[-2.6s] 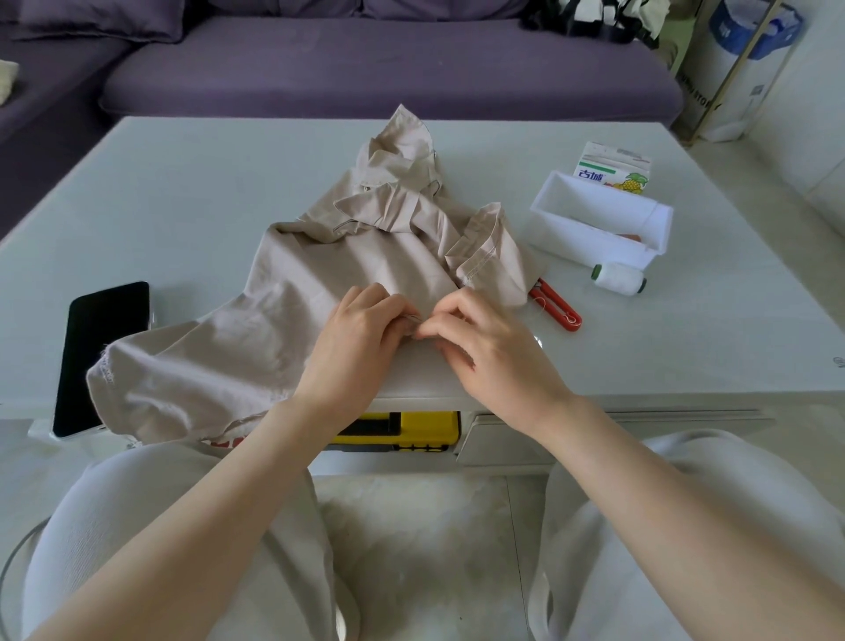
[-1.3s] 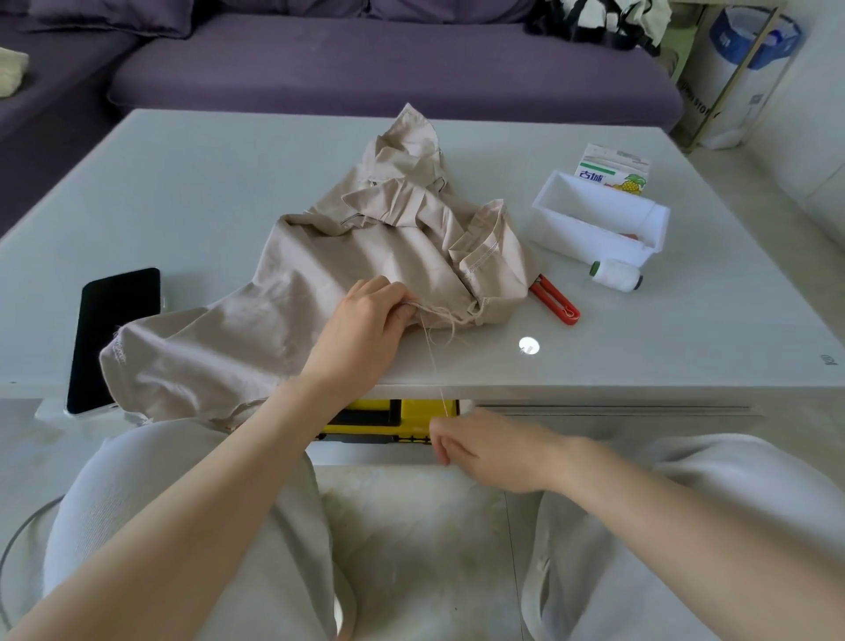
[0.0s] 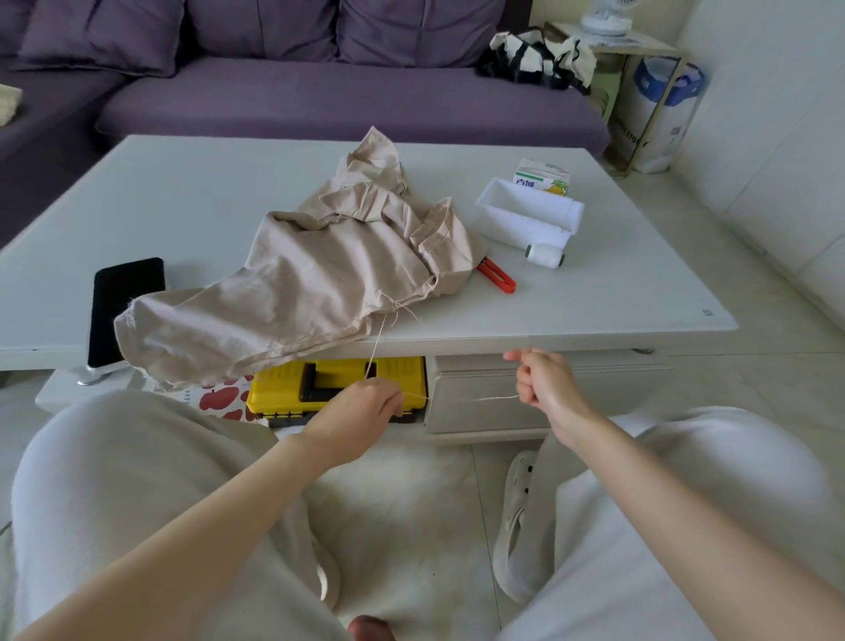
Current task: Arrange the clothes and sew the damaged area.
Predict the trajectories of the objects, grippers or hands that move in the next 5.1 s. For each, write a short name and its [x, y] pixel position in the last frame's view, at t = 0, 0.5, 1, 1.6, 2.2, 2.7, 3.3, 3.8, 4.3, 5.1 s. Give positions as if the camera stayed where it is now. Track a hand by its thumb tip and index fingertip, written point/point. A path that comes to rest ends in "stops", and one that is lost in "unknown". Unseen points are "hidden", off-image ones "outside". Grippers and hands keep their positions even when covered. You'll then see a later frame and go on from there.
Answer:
beige shirt: [330, 271] [330, 271] [326, 266] [325, 271] [325, 271] [322, 263] [320, 256] [328, 252] stops
sewing needle with white thread: [527, 350] [484, 346] [472, 334] [467, 334] [470, 325] [456, 308] [457, 273] [468, 278] [466, 250] [425, 288]
left hand: [393, 394]/[395, 415] [409, 437]/[412, 441] [393, 312]/[378, 307] [415, 402]/[415, 407] [405, 433]/[403, 435] [378, 313]/[363, 294] [358, 306]/[370, 299] [392, 302]/[388, 285] [408, 291]/[402, 281] [393, 275]/[394, 282]
right hand: [528, 354]/[504, 360] [476, 354]/[454, 366] [468, 343]/[446, 356] [464, 339]/[443, 353] [467, 334]/[447, 349] [442, 306]/[443, 297] [448, 273]/[444, 274] [452, 278]/[456, 278] [452, 251]/[459, 239] [439, 289]/[435, 297]

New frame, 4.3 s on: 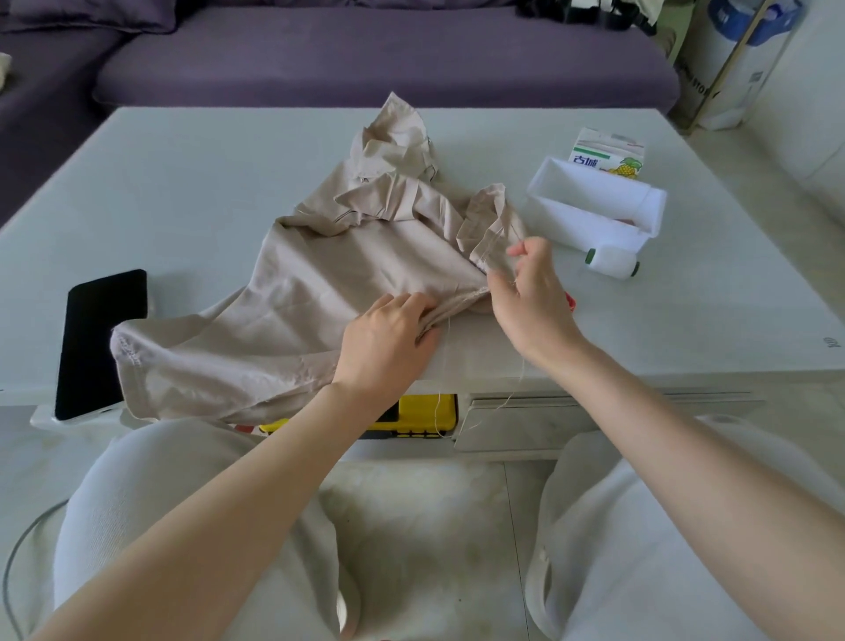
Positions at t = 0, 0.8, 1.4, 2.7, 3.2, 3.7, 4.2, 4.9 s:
sewing needle with white thread: [514, 267] [459, 315] [449, 317] [440, 304] [432, 278] [449, 294] [503, 254] [532, 266]
left hand: [437, 319]/[430, 305] [418, 299]/[420, 304] [428, 302]/[419, 303] [430, 307]/[434, 301] [433, 296]/[436, 308] [434, 314]/[437, 322] [456, 320]/[459, 296] [416, 265]/[429, 275]
right hand: [495, 267]/[504, 252] [476, 316]/[471, 327] [466, 323]/[457, 325] [445, 308]/[439, 327] [442, 321]/[436, 328] [447, 299]/[441, 292] [494, 257]/[473, 257] [534, 274]/[508, 275]

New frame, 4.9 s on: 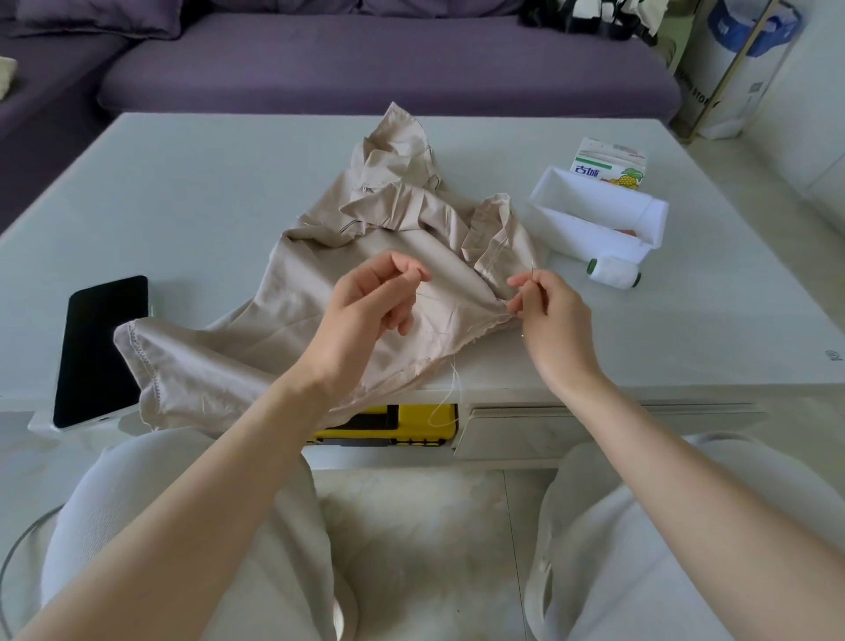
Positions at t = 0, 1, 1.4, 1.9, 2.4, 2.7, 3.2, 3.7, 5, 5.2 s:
sewing needle with white thread: [533, 275] [507, 292] [487, 287] [487, 286] [504, 302] [484, 287] [489, 288] [493, 296] [448, 309] [444, 315]
left hand: [417, 274]/[431, 284] [410, 276]/[416, 262] [447, 317]/[451, 308] [439, 305]/[443, 298] [416, 280]/[418, 267] [453, 332]/[458, 320] [441, 308]/[451, 295] [423, 291]/[431, 287] [397, 337]/[406, 335] [392, 341]/[398, 338]
right hand: [536, 283]/[509, 284] [517, 287]/[498, 304] [483, 288]/[459, 299] [487, 284]/[474, 308] [516, 300]/[497, 316] [482, 286]/[459, 299] [495, 284]/[481, 305] [502, 294]/[486, 311] [452, 310]/[445, 309] [452, 315]/[443, 318]

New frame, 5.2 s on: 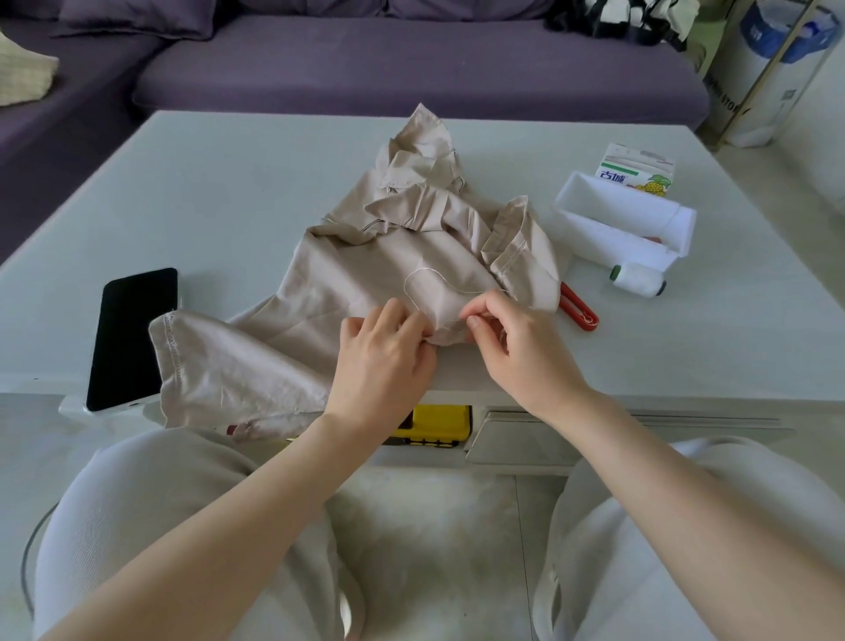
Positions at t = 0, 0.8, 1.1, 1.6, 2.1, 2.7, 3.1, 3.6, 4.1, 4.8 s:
beige shirt: [368, 278] [370, 276] [372, 276] [371, 276] [371, 276] [372, 276] [374, 276] [372, 275] [372, 281] [377, 292]
sewing needle with white thread: [466, 316] [457, 329] [450, 337] [468, 313] [480, 299] [454, 325] [451, 329] [474, 342] [514, 426] [619, 372]
left hand: [413, 340]/[418, 337] [420, 337]/[424, 341] [428, 338]/[428, 346] [437, 333]/[443, 332] [445, 337]/[445, 341] [441, 329]/[444, 330] [445, 330]/[449, 334] [445, 332]/[444, 344] [466, 342]/[468, 341] [528, 480]/[510, 489]
right hand: [474, 317]/[464, 319] [464, 326]/[457, 330] [469, 337]/[464, 345] [471, 304]/[457, 320] [467, 304]/[471, 297] [461, 320]/[451, 326] [455, 329]/[451, 320] [464, 344]/[442, 356] [515, 430]/[511, 469] [620, 387]/[597, 412]

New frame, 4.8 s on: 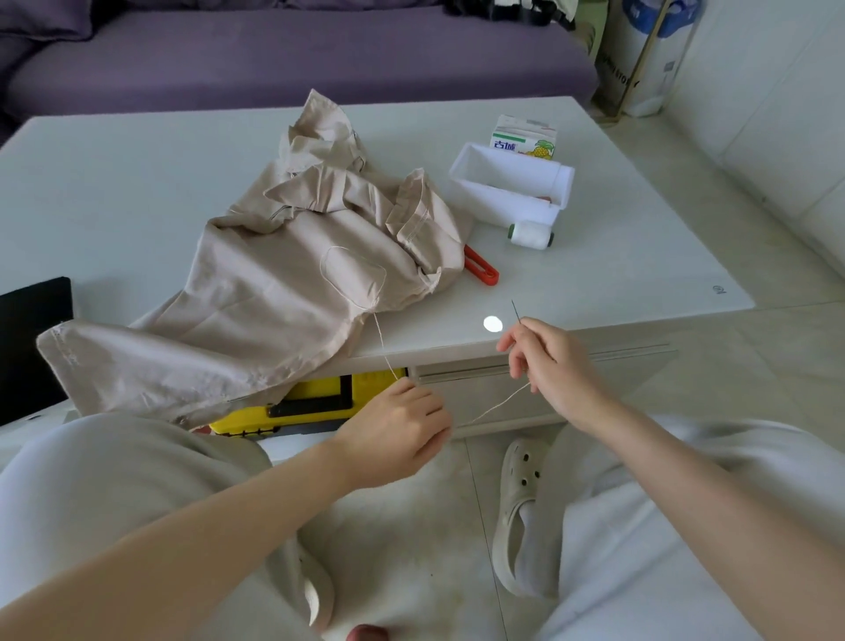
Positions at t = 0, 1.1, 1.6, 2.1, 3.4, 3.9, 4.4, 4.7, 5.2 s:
sewing needle with white thread: [515, 313] [485, 360] [482, 349] [468, 336] [415, 283] [419, 281] [424, 278] [416, 252] [379, 301]
left hand: [448, 423]/[434, 435] [439, 501]/[448, 474] [328, 375]/[362, 353] [403, 439]/[408, 445] [328, 328]/[332, 330] [374, 326]/[355, 324] [368, 303]/[364, 302] [360, 298]/[358, 307] [357, 295]/[354, 301]
right hand: [518, 327]/[501, 352] [490, 367]/[476, 384] [486, 355]/[471, 370] [476, 348]/[462, 362] [410, 284]/[408, 287] [414, 279]/[411, 283] [422, 275]/[411, 269] [424, 255]/[401, 266] [402, 275]/[387, 289]

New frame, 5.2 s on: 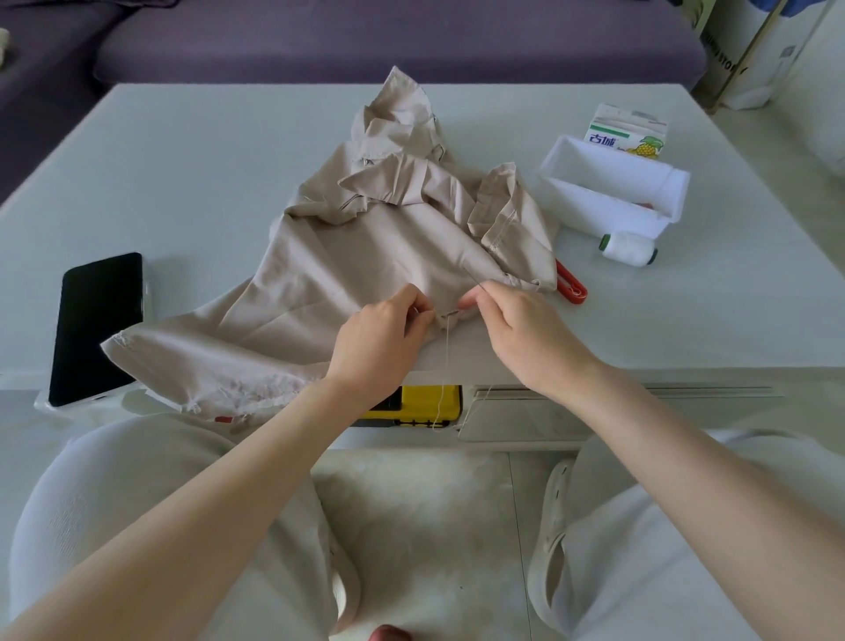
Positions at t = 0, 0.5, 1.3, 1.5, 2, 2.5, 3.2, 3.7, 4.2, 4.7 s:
sewing needle with white thread: [452, 313] [457, 312] [452, 316] [453, 316] [456, 314] [452, 301] [441, 267] [437, 272] [457, 298] [533, 264]
left hand: [428, 304]/[422, 310] [424, 300]/[421, 305] [422, 297]/[414, 306] [424, 299]/[418, 308] [442, 315]/[440, 317] [442, 305]/[439, 294] [423, 290]/[436, 284] [448, 289]/[460, 306] [453, 316]/[451, 323] [462, 335]/[462, 343]
right hand: [482, 289]/[460, 301] [474, 311]/[476, 321] [471, 319]/[471, 328] [473, 320]/[473, 329] [454, 316]/[455, 322] [458, 301]/[455, 309] [442, 308]/[430, 342] [450, 311]/[448, 347] [454, 302]/[444, 294] [540, 250]/[531, 255]

